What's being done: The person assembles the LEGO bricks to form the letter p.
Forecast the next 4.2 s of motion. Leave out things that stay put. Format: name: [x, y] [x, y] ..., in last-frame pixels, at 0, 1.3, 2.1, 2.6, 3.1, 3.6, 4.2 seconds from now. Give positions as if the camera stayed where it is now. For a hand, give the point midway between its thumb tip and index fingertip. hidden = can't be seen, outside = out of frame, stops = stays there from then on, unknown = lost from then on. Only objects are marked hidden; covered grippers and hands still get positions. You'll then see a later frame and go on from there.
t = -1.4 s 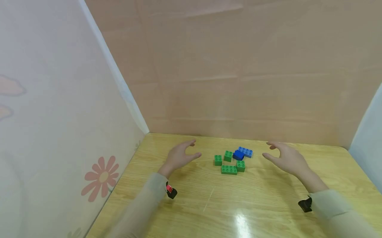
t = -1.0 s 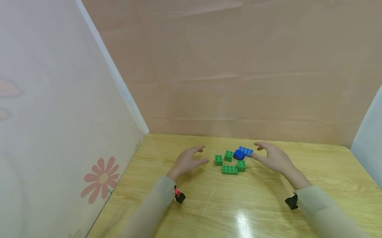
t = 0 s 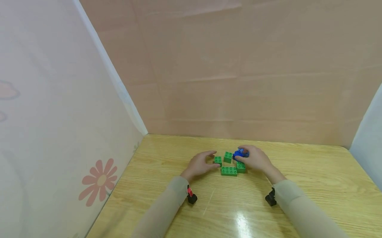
green 2x2 LEGO brick: [218, 161] [216, 160] [219, 167] [223, 174] [228, 179] [230, 181] [231, 183]
dark blue 2x2 LEGO brick: [239, 155] [241, 154] [245, 155] [247, 153] [245, 155] [240, 163] [235, 174]
left hand: [222, 159] [220, 164] [223, 170] [227, 177] [233, 182] [235, 185] [236, 186]
right hand: [240, 154] [244, 153] [251, 155] [253, 155] [252, 155] [248, 166] [241, 177]

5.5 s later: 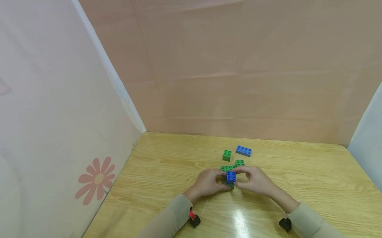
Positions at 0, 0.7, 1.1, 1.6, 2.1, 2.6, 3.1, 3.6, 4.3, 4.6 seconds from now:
right hand: [236, 181] [236, 180] [236, 180] [236, 181] [237, 178] [240, 172] [239, 167] [237, 168] [234, 171] [234, 171]

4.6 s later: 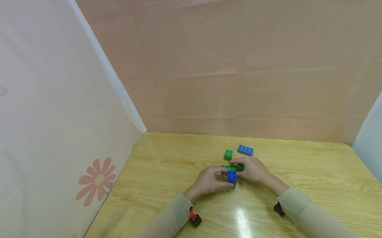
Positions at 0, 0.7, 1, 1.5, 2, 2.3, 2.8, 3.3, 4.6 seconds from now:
flat green 2x4 LEGO plate: [230, 168] [230, 168] [230, 164] [234, 162] [237, 167] [238, 171] [238, 174] stops
right hand: [235, 171] [236, 170] [237, 168] [240, 164] [244, 169] [244, 174] [243, 178] stops

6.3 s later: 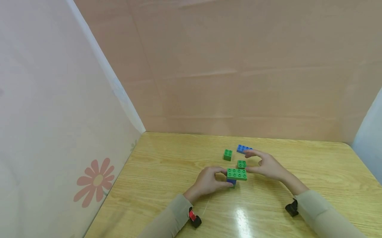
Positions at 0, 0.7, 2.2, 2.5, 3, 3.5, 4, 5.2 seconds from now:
green 2x2 LEGO brick: [241, 165] [242, 165] [246, 159] [244, 157] [240, 158] [236, 163] [233, 168] [232, 170]
right hand: [249, 162] [246, 166] [250, 159] [249, 157] [244, 159] [240, 164] [237, 169] [236, 172]

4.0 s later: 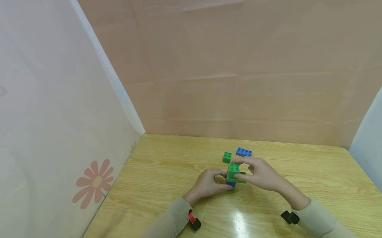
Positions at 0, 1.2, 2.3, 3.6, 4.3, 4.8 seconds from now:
right hand: [237, 172] [236, 174] [241, 160] [233, 157] [233, 157] [238, 155]

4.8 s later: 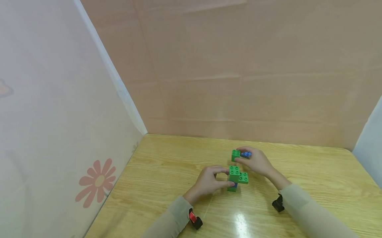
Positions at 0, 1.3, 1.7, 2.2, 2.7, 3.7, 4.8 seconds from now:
green 2x2 LEGO brick: [236, 155] [251, 166] [250, 172] stops
right hand: [240, 156] [255, 167] [255, 173] [254, 175] [254, 176] [256, 170] [257, 152]

